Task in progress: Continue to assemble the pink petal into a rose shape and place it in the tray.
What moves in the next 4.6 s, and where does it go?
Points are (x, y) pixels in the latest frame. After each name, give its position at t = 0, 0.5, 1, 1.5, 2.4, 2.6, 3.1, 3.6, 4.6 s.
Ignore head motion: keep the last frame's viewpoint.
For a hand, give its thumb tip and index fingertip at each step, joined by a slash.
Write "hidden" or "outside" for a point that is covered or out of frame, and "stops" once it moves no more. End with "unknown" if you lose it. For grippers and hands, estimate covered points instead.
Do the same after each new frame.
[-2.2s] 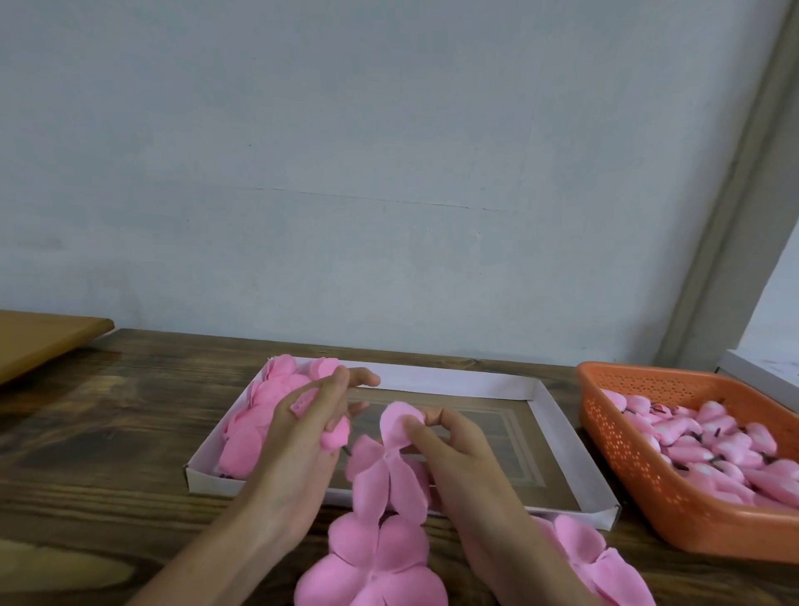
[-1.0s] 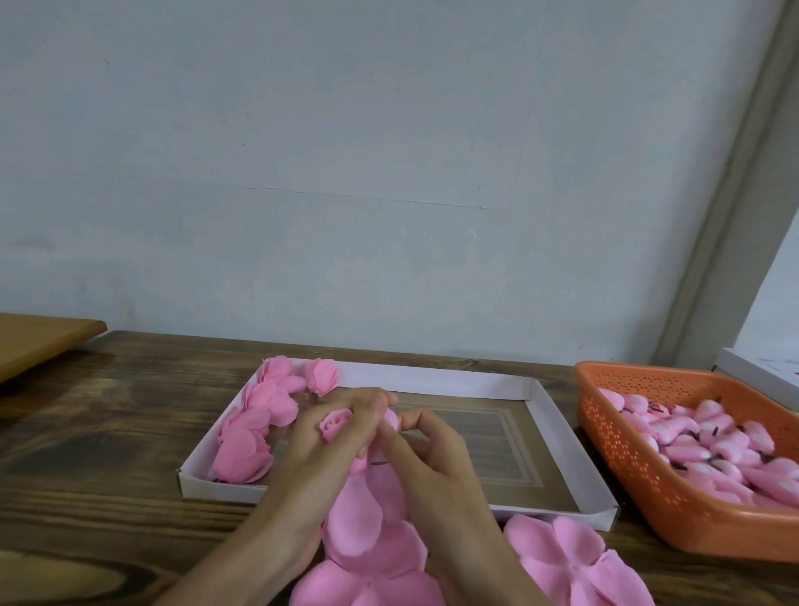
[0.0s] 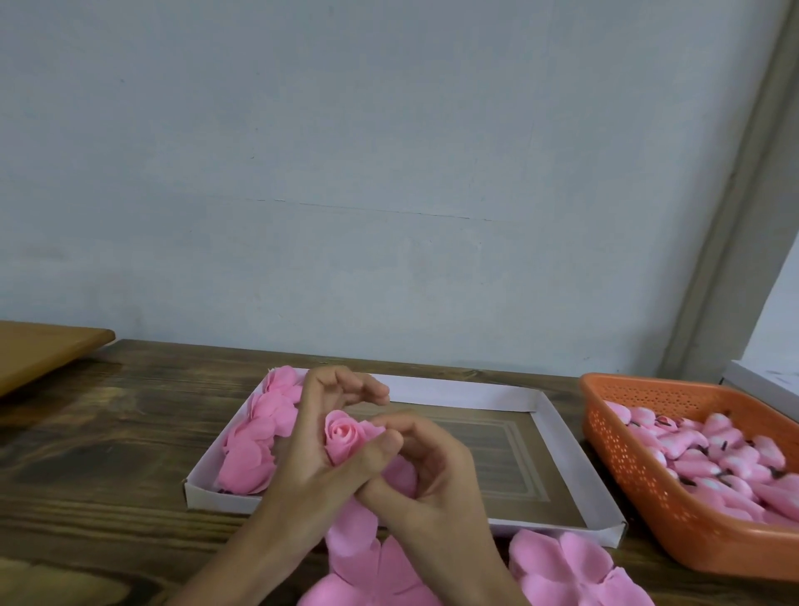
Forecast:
pink foam rose: (347, 437) (380, 419) (371, 423) (373, 426) (369, 427) (358, 410) (373, 424) (358, 423) (363, 424)
pink five-lobed petal sheet: (365, 497) (389, 473) (387, 472) (385, 478) (384, 470) (379, 459) (391, 453) (382, 460) (374, 436)
left hand: (393, 431)/(363, 385) (392, 435)/(393, 398) (378, 437)/(382, 390) (380, 439)/(386, 383) (386, 443)/(378, 406) (364, 421)/(359, 382) (385, 439)/(375, 396) (377, 437)/(371, 395) (393, 437)/(371, 395)
right hand: (353, 464)/(356, 426) (383, 441)/(388, 417) (401, 421)/(398, 419) (396, 420)/(395, 429) (398, 424)/(396, 419) (390, 426)/(394, 428) (413, 421)/(415, 428) (415, 401)/(387, 413) (401, 416)/(402, 419)

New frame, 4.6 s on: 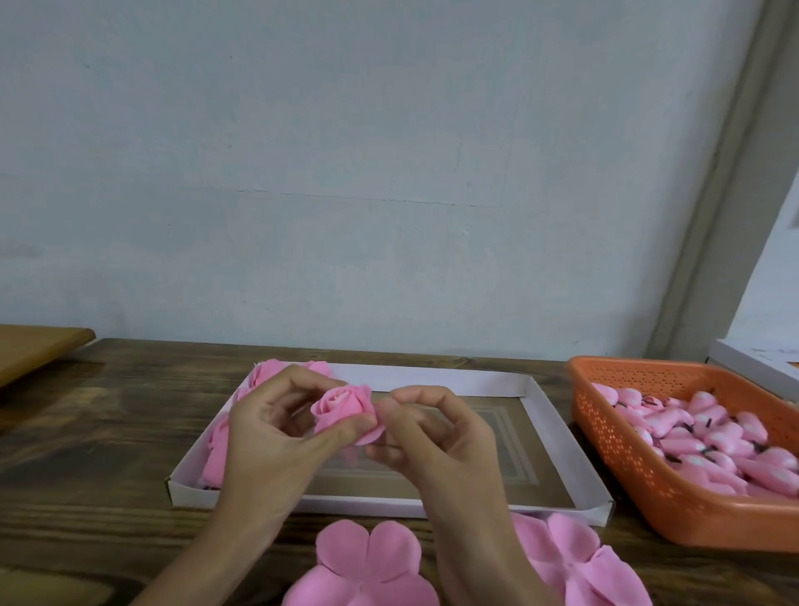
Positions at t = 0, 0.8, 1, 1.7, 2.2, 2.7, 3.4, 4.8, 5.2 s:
pink foam rose: (346, 414) (346, 424) (361, 423) (420, 383) (404, 390) (380, 404) (348, 424) (342, 429) (341, 433)
pink five-lobed petal sheet: (357, 426) (351, 441) (356, 443) (400, 402) (392, 410) (374, 417) (346, 434) hidden hidden
left hand: (376, 425)/(353, 384) (355, 420)/(355, 392) (355, 408)/(356, 375) (384, 440)/(372, 405) (378, 438)/(376, 423) (359, 418)/(349, 406) (402, 460)/(397, 386) (369, 405)/(375, 403) (396, 465)/(368, 418)
right hand: (385, 405)/(386, 408) (351, 437)/(349, 395) (367, 431)/(363, 389) (423, 392)/(411, 367) (405, 406)/(400, 382) (381, 413)/(375, 386) (355, 427)/(361, 401) (336, 451)/(338, 432) (357, 447)/(358, 444)

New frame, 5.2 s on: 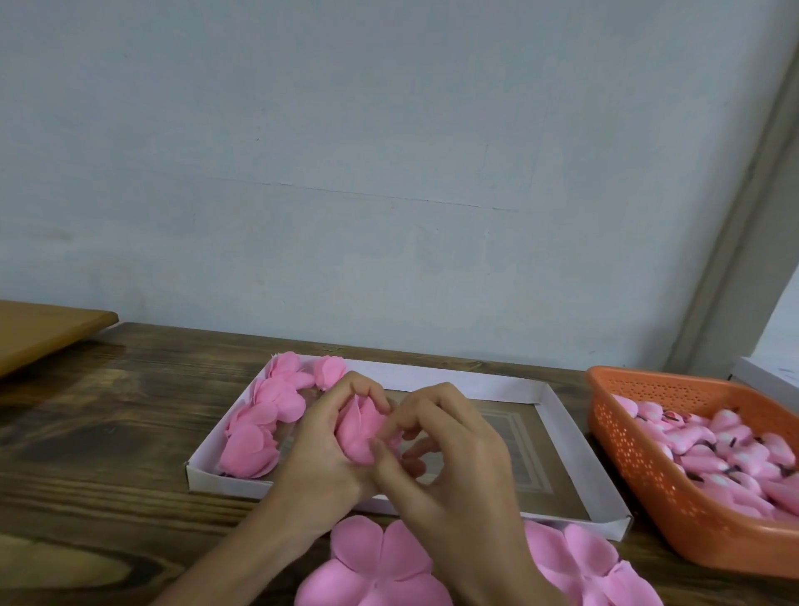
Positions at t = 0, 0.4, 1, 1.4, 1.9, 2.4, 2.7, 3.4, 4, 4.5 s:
pink foam rose: (362, 429) (361, 430) (366, 433) (360, 431) (362, 434) (358, 430) (356, 428) (335, 414) (341, 416) (341, 418)
left hand: (414, 465)/(387, 415) (413, 463)/(377, 415) (414, 464)/(393, 414) (406, 449)/(383, 373) (405, 452)/(401, 402) (414, 460)/(405, 433) (395, 436)/(394, 408) (400, 430)/(373, 406) (399, 422)/(367, 417) (403, 426)/(379, 428)
right hand: (379, 444)/(380, 441) (373, 454)/(374, 438) (372, 439)/(368, 418) (370, 447)/(355, 421) (377, 449)/(369, 445) (366, 447)/(354, 415) (364, 454)/(361, 401) (381, 434)/(394, 409) (348, 462)/(344, 436) (349, 471)/(366, 419)

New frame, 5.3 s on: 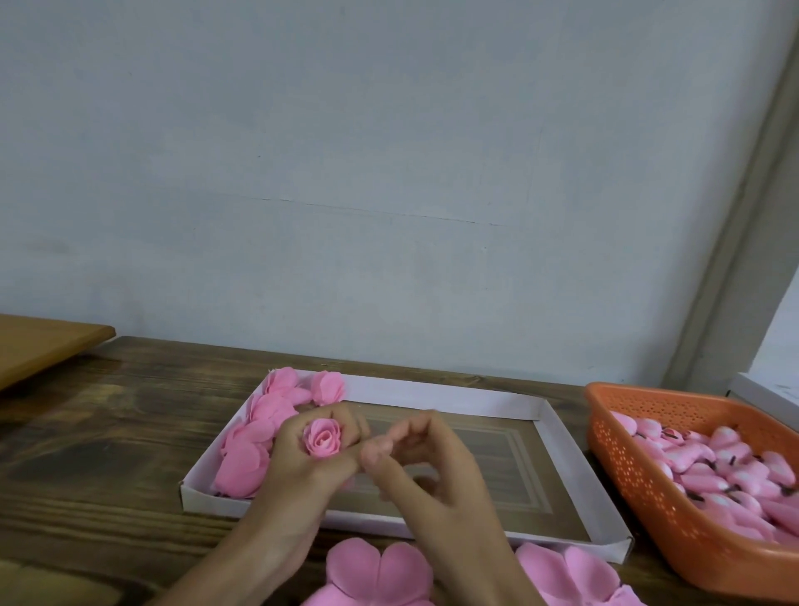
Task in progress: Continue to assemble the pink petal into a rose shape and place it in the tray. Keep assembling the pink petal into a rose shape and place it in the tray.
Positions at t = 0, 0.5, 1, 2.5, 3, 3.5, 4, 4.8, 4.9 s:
pink foam rose: (322, 439) (331, 446) (351, 450) (319, 416) stops
pink five-lobed petal sheet: (373, 587) (373, 587) (373, 587) (373, 587) (373, 587) (377, 598) (377, 550) (406, 445) (407, 449)
pink foam bud: hidden hidden hidden hidden hidden hidden (662, 388) (440, 417) (439, 417)
left hand: (390, 448)/(357, 459) (400, 459)/(364, 469) (411, 446)/(390, 427) (337, 406)/(314, 388) (383, 570)/(377, 528) (368, 575)/(377, 556) (378, 497)/(381, 489) (393, 427)/(387, 427) (388, 426)/(388, 426)
right hand: (367, 453)/(376, 445) (341, 490)/(341, 460) (340, 495)/(363, 443) (424, 423)/(451, 415) (696, 443)/(676, 442) (666, 495)/(634, 467) (648, 388)/(658, 401) (431, 422)/(429, 421) (431, 423)/(432, 421)

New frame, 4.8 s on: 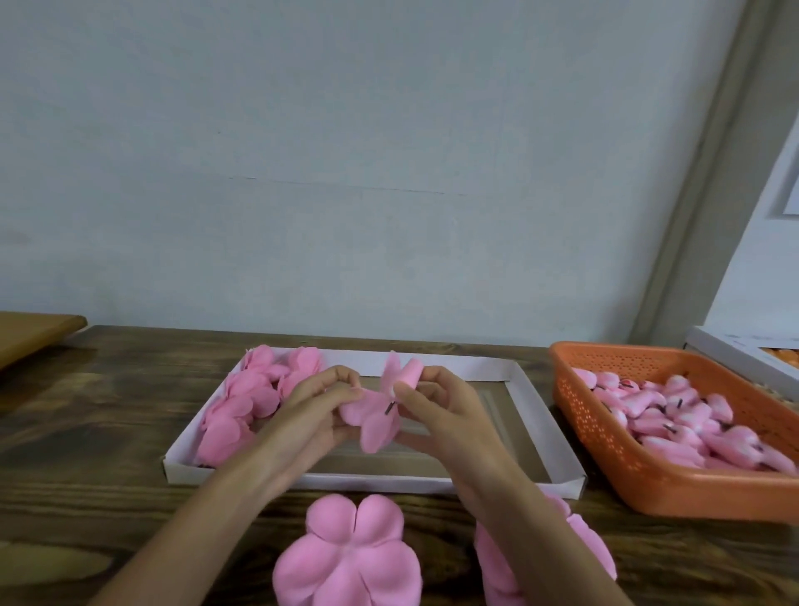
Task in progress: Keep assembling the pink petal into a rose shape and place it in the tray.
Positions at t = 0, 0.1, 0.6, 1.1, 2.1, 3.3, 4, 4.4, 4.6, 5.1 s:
pink five-lobed petal sheet: (377, 407) (378, 411) (367, 414) (375, 399) (395, 415) (381, 416) (398, 409) (391, 404) (380, 411) (380, 411)
pink foam bud: (407, 380) (407, 380) (392, 392) (413, 373) (404, 384) (400, 398) (422, 381) (425, 385) (415, 398) (418, 399)
left hand: (364, 393)/(358, 393) (360, 392)/(359, 391) (371, 399)/(376, 406) (371, 393)/(373, 387) (385, 388)/(395, 378) (368, 379)/(368, 376) (387, 381)/(389, 348) (382, 378)/(379, 376) (369, 373)/(371, 378) (363, 374)/(360, 380)
right hand: (398, 384)/(398, 385) (398, 385)/(401, 384) (386, 409)/(389, 394) (404, 387)/(405, 381) (383, 400)/(411, 373) (382, 421)/(402, 396) (395, 396)/(426, 351) (400, 399)/(417, 375) (387, 414)/(400, 387) (386, 416)/(402, 389)

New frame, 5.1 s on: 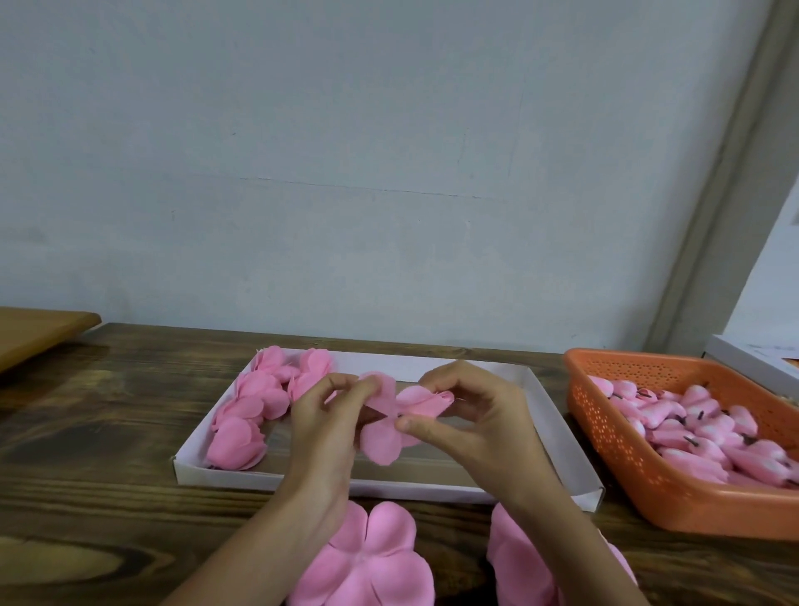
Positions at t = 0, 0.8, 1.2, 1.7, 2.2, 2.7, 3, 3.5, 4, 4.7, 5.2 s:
pink five-lobed petal sheet: (392, 416) (413, 414) (414, 402) (407, 410) (420, 416) (398, 432) (396, 450) (399, 469) (386, 464) (361, 439) (387, 415)
pink foam bud: (433, 405) (453, 389) (459, 393) (449, 402) (457, 398) (446, 405) (428, 409) (413, 424) (396, 427) (357, 404) (382, 388)
left hand: (376, 378)/(373, 384) (397, 379)/(410, 356) (398, 386)/(394, 381) (387, 377)/(390, 386) (418, 394)/(418, 388) (375, 372)/(404, 357) (381, 371)/(428, 404) (390, 388)/(413, 423) (397, 395)/(418, 423) (359, 365)/(377, 406) (344, 348)/(396, 386)
right hand: (400, 422)/(416, 394) (414, 396)/(433, 384) (419, 399)/(438, 388) (408, 419)/(420, 403) (416, 403)/(425, 396) (411, 417)/(429, 413) (391, 421)/(402, 420) (368, 450)/(403, 404) (379, 446)/(412, 422) (341, 447)/(347, 446) (367, 409)/(386, 414)

